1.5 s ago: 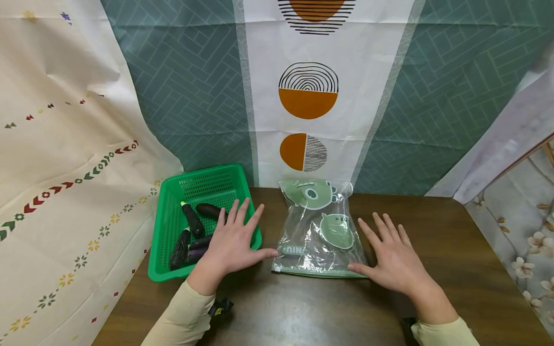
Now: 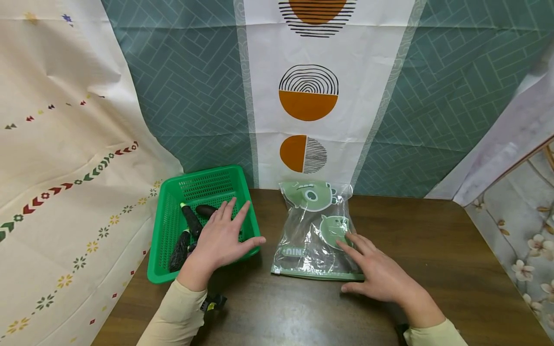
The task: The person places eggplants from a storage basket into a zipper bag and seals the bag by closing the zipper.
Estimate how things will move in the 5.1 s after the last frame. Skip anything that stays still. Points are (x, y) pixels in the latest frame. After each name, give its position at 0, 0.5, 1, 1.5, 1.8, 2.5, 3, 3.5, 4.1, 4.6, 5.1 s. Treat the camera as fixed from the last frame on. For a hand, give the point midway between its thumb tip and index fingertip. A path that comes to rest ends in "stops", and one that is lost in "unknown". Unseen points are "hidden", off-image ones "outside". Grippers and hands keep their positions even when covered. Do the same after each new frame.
left hand: (253, 220) (245, 217) (240, 215) (237, 214) (236, 215) (232, 216) (231, 218) (226, 220) (223, 213) stops

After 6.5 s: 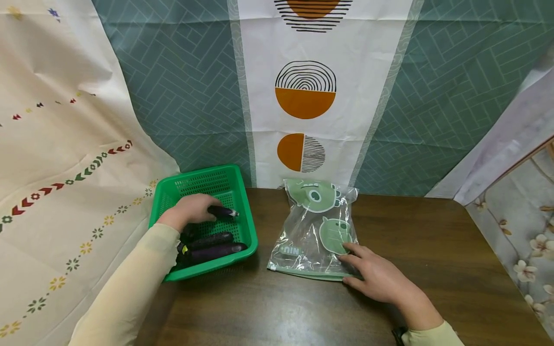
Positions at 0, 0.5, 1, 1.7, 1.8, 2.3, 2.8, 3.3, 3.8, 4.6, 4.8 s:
purple eggplant with pale stem: (216, 211) (216, 206) (219, 202) (222, 203) (223, 202) (226, 197) (226, 192) (230, 190) (235, 191) (246, 200) (250, 203)
left hand: (217, 213) (216, 207) (219, 203) (224, 199) (225, 198) (228, 195) (224, 188) (229, 186) (233, 187) (246, 197) (249, 200)

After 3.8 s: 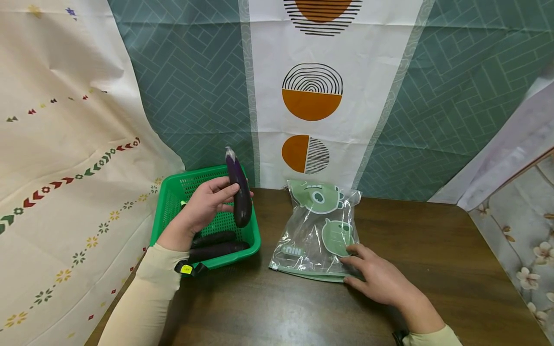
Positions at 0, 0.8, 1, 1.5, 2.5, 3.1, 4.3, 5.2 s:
purple eggplant with pale stem: (241, 189) (252, 199) (255, 202) (263, 210) (288, 234) (303, 250) (316, 272) (315, 283)
left hand: (239, 186) (251, 196) (255, 199) (263, 207) (288, 232) (304, 247) (317, 275) (316, 284)
right hand: (340, 270) (340, 271) (340, 271) (342, 270) (344, 266) (344, 264) (345, 257) (347, 255)

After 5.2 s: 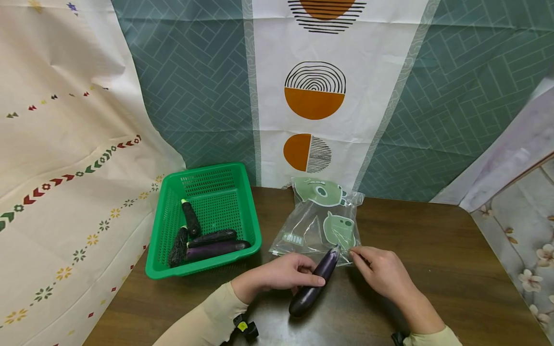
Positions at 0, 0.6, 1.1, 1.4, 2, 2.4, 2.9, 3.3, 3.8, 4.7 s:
purple eggplant with pale stem: (316, 283) (314, 285) (313, 281) (311, 277) (309, 271) (310, 271) (312, 270) (313, 269) (315, 268) (316, 262)

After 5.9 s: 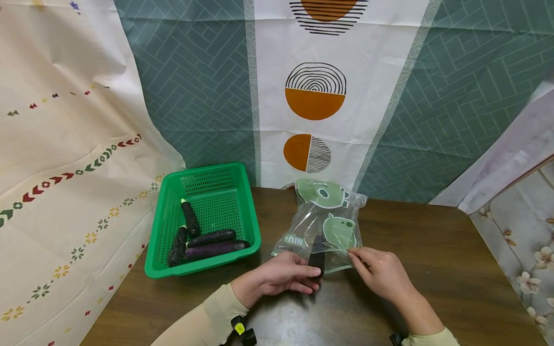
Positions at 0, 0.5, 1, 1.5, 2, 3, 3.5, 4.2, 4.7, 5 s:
purple eggplant with pale stem: (318, 256) (318, 253) (319, 252) (320, 246) (320, 242) (321, 238) (321, 235) stops
left hand: (317, 275) (319, 276) (317, 279) (316, 274) (315, 273) (319, 268) (319, 267) (323, 266) (323, 269) (321, 263)

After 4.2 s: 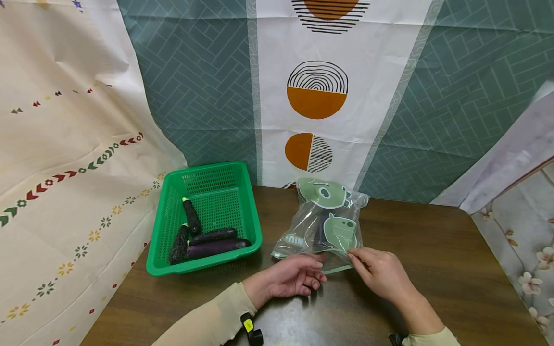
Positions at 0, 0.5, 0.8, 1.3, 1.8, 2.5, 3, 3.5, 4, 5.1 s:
left hand: (323, 265) (324, 268) (322, 262) (309, 238) (284, 212) (254, 187) (242, 185) (239, 203) (231, 214) (217, 231)

